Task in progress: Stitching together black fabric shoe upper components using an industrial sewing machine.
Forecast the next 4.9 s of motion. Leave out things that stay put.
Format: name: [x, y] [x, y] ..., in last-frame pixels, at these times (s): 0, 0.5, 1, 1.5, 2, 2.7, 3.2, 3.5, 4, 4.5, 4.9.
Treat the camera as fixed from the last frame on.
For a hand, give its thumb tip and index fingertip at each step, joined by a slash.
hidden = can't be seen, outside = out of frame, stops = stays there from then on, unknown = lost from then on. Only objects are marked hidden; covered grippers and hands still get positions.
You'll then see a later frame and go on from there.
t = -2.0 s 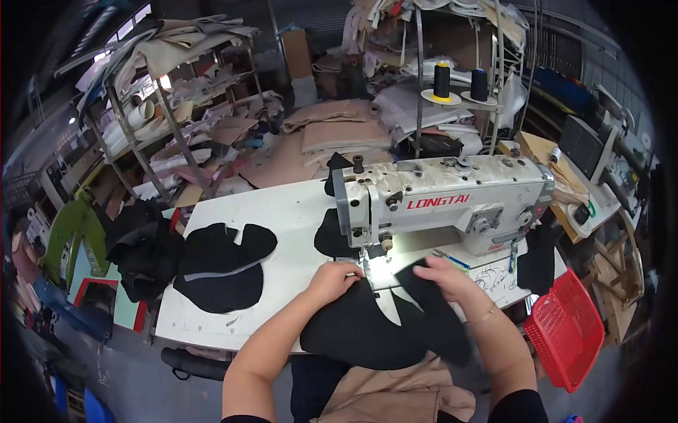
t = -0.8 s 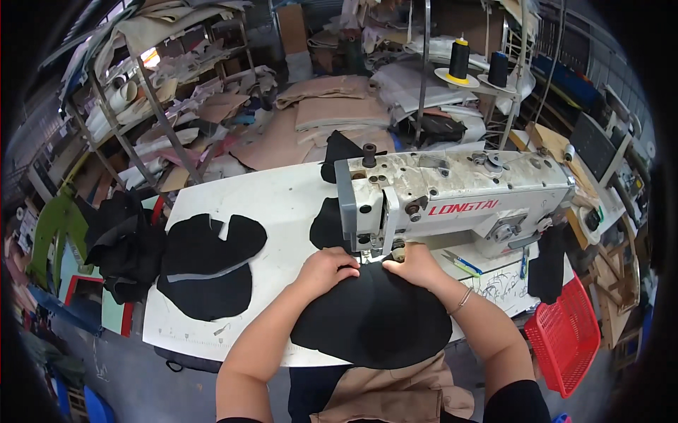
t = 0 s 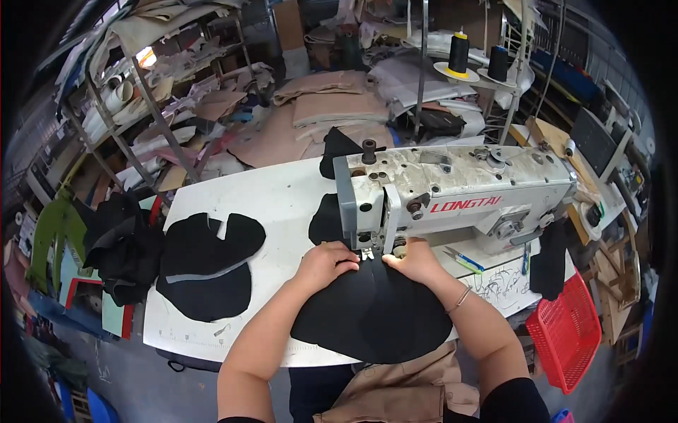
large black fabric shoe upper panel: [339, 313] [339, 312] [339, 306] [342, 305] [341, 283] [334, 299] [341, 276] [330, 278] [331, 290] [332, 284] [330, 281]
narrow curved black fabric piece: [411, 305] [409, 303] [409, 294] [409, 294] [414, 290] [389, 275] stops
left hand: [356, 267]/[356, 261] [355, 264]/[354, 259] [354, 259]/[352, 254] [354, 259]/[353, 254] [361, 320]/[353, 314] [405, 350]/[404, 331] [345, 294]/[328, 275] [336, 284]/[342, 272] [380, 337]/[377, 321] [385, 326]/[383, 309] [380, 323]/[378, 307]
right hand: [384, 258]/[397, 249] [382, 256]/[397, 249] [490, 249]/[498, 240] [500, 253]/[505, 248] [391, 357]/[379, 331] [412, 281]/[397, 273] [404, 295]/[402, 277] [389, 319]/[385, 313] [393, 342]/[385, 314] [394, 333]/[385, 315] [392, 328]/[387, 313]

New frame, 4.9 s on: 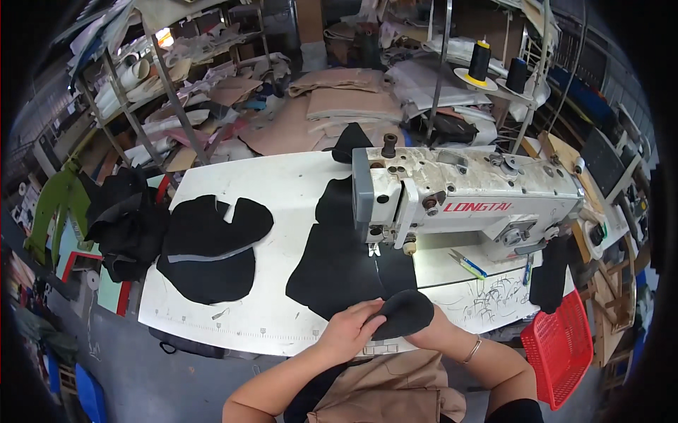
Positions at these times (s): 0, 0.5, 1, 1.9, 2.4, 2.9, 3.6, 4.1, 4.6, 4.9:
large black fabric shoe upper panel: [335, 273] [331, 260] [332, 265] [332, 251] [331, 250] [332, 240] [331, 228] [334, 218] [341, 225] [349, 234]
narrow curved black fabric piece: [397, 275] [395, 269] [394, 274] [393, 280] [392, 282] [391, 276] [392, 274] [394, 268] [390, 268] [387, 258]
stitched black fabric shoe upper: [338, 195] [338, 195] [338, 195] [338, 195] [338, 195] [338, 195] [338, 195] [338, 195] [338, 195] [343, 158]
left hand: [381, 319]/[381, 303] [350, 301]/[358, 290] [368, 333]/[383, 316] [364, 313]/[376, 300] [365, 317]/[376, 308] [359, 301]/[370, 294] [361, 294]/[371, 288] [353, 283]/[366, 276] [316, 221]/[297, 207] [340, 191]/[335, 174]
right hand: [392, 326]/[388, 310] [402, 293]/[396, 282] [399, 298]/[391, 293] [402, 289]/[394, 284] [403, 291]/[387, 281] [400, 279]/[388, 272] [403, 269]/[390, 264] [402, 258]/[387, 255] [411, 264]/[397, 255] [398, 278]/[388, 268]

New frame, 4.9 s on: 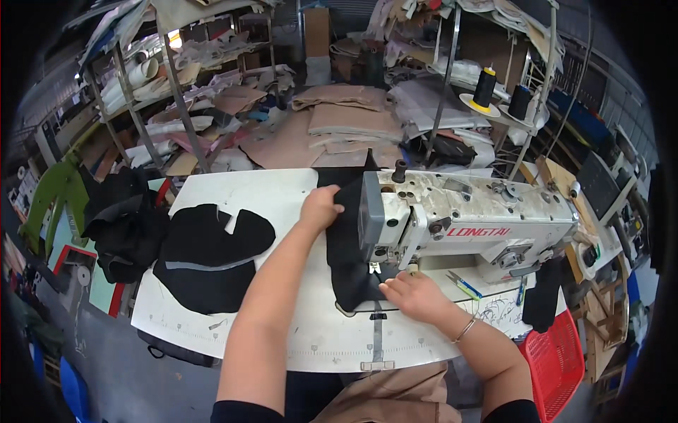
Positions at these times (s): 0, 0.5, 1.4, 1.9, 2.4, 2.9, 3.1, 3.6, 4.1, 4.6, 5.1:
large black fabric shoe upper panel: [346, 252] [344, 277] [344, 258] [336, 263] [345, 259] [345, 261] [346, 258] [345, 262] stops
narrow curved black fabric piece: [386, 277] [395, 277] [393, 275] [407, 274] [407, 274] [412, 272] [409, 263] [399, 265] [397, 274] stops
left hand: [340, 209]/[336, 192] [369, 222]/[372, 210] [343, 279]/[350, 275] [371, 293]/[376, 282] [368, 281]/[371, 273] [370, 288]/[377, 275] [358, 289]/[361, 272] [341, 291]/[356, 286] [355, 300]/[364, 291] [357, 303]/[364, 294] [361, 306]/[369, 302]
right hand: [395, 297]/[385, 287] [376, 311]/[367, 299] [392, 288]/[385, 278] [385, 330]/[387, 324] [364, 386]/[364, 386] [401, 311]/[408, 285] [386, 290]/[384, 277] [387, 275]/[391, 273] [384, 288]/[387, 283] [389, 308]/[382, 300] [391, 305]/[386, 300]

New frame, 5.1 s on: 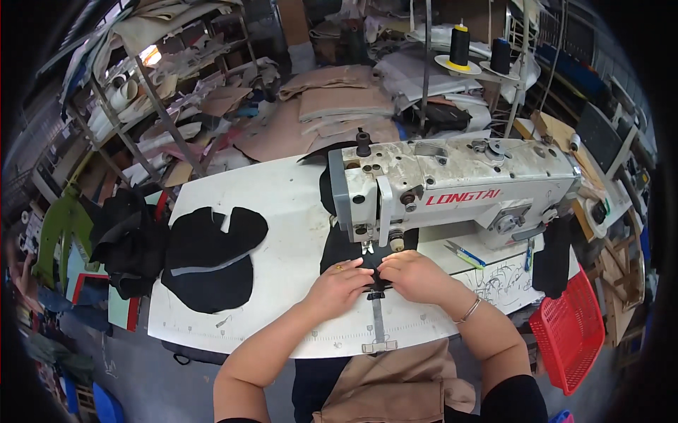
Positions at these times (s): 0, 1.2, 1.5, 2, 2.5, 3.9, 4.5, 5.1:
large black fabric shoe upper panel: [339, 247] [336, 245] [336, 241] [337, 241] [337, 242] [331, 226] [328, 214] [327, 214]
left hand: [361, 287]/[369, 282] [355, 285]/[367, 280] [347, 284]/[360, 276] [349, 280]/[362, 274] [352, 284]/[366, 277] [350, 268]/[360, 261] [348, 253]/[357, 246] [349, 252]/[359, 244]
right hand: [392, 282]/[385, 278] [387, 280]/[381, 274] [386, 281]/[382, 274] [387, 282]/[383, 276] [393, 282]/[384, 278] [389, 273]/[383, 269] [412, 275]/[408, 267] [500, 256]/[515, 236]

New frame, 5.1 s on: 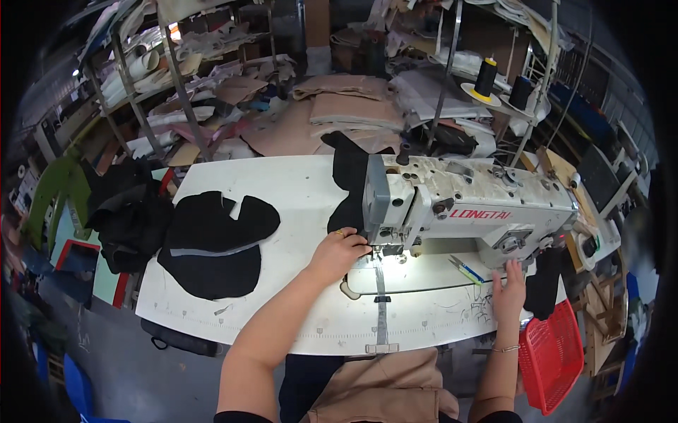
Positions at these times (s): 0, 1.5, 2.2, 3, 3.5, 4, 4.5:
large black fabric shoe upper panel: hidden [205, 215] [209, 214] [235, 236] [363, 328] [284, 330] [294, 342]
narrow curved black fabric piece: [543, 283] [561, 272] [471, 341] [476, 342] [535, 341] [476, 356] [502, 363]
left hand: [357, 256]/[367, 250] [195, 219]/[180, 215] [185, 214]/[182, 198] [226, 232]/[230, 216] [349, 291]/[356, 281] [309, 293]/[316, 270] [311, 304]/[312, 296]
right hand: [496, 278]/[511, 260] [570, 275]/[578, 260] [476, 313]/[473, 307] [484, 308]/[477, 302] [543, 323]/[543, 310] [475, 324]/[467, 313] [507, 340]/[497, 325]

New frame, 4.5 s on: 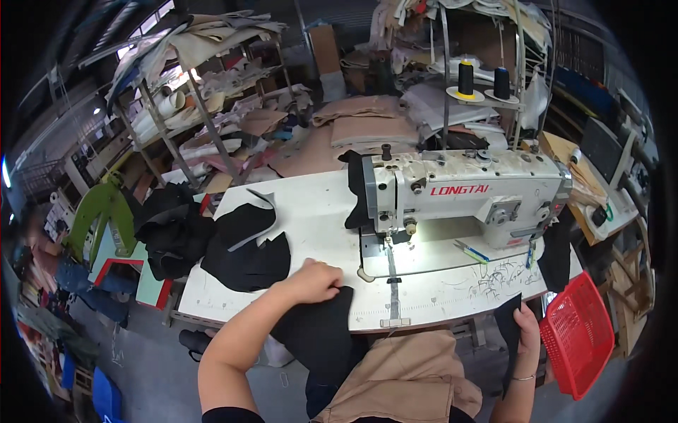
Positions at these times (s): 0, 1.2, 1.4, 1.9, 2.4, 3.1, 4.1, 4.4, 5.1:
large black fabric shoe upper panel: [320, 330] [365, 297] [365, 297] [365, 297] [365, 297] [365, 300] [361, 295] stops
narrow curved black fabric piece: [510, 330] [429, 297] [430, 300] [429, 299] [430, 290] [424, 293] stops
black fabric piece with grey underside: [246, 222] [240, 197] [242, 198] [274, 163] [232, 243] stops
left hand: [333, 292]/[333, 285] [286, 207]/[265, 185] [277, 207]/[258, 198] [248, 196]/[249, 190] [204, 267]/[208, 255] [362, 269]/[359, 255] [376, 253]/[369, 251] [375, 251]/[371, 248] [376, 249]/[371, 246]
right hand: [517, 311]/[506, 298] [408, 264]/[407, 267] [414, 268]/[415, 267] [416, 270]/[417, 267] [419, 261]/[417, 259] [412, 257]/[410, 258] [405, 254]/[413, 254] stops

